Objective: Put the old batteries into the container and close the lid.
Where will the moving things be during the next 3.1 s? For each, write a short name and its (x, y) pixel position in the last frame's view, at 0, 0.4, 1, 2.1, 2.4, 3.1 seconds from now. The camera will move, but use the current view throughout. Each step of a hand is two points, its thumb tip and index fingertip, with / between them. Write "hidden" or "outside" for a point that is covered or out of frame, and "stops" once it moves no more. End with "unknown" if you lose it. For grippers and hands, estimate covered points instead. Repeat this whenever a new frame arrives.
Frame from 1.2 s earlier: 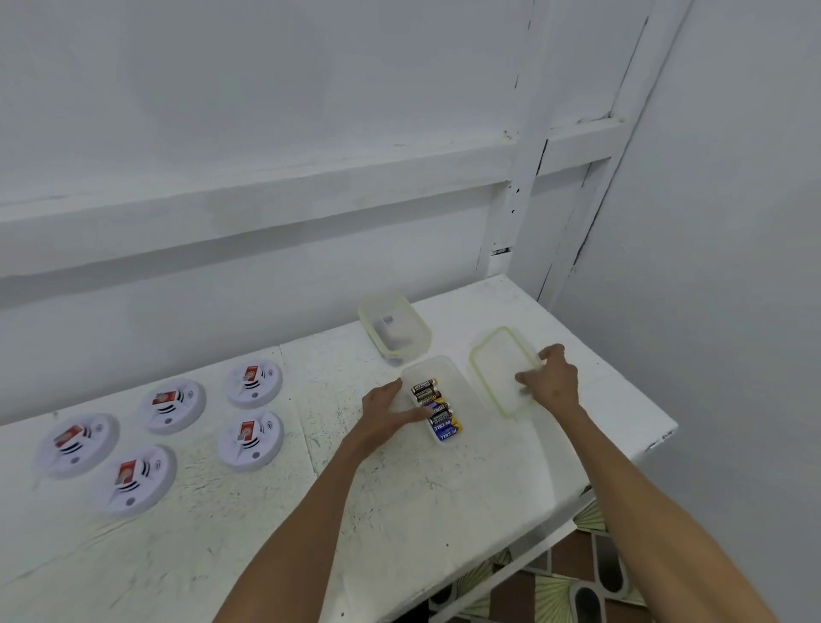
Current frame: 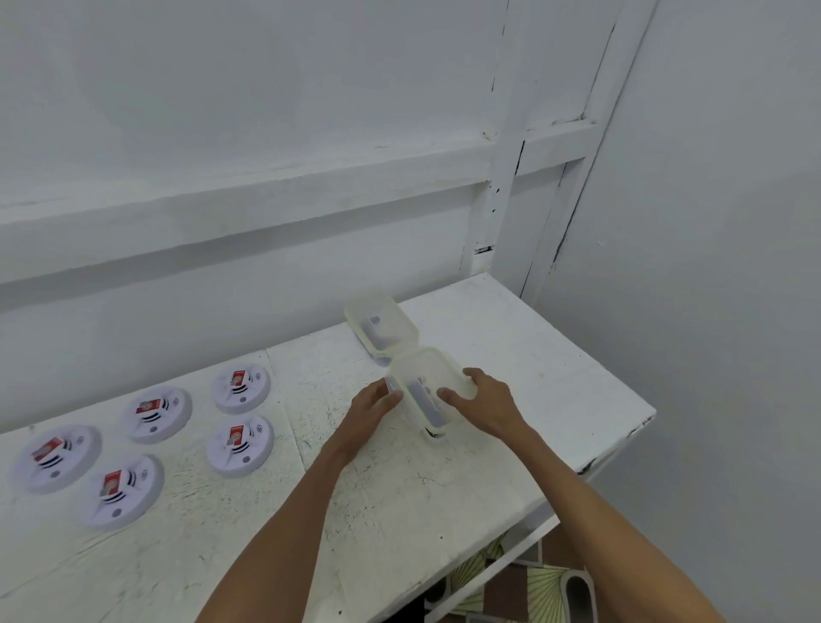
left hand: (398, 397)/(404, 386) (396, 397)/(394, 401) (400, 395)/(379, 379) (421, 405)/(403, 361) (422, 404)/(412, 371) (419, 396)/(408, 373)
right hand: (441, 391)/(464, 375) (445, 392)/(464, 384) (449, 391)/(467, 394) (445, 429)/(448, 368) (455, 448)/(447, 368) (454, 443)/(450, 367)

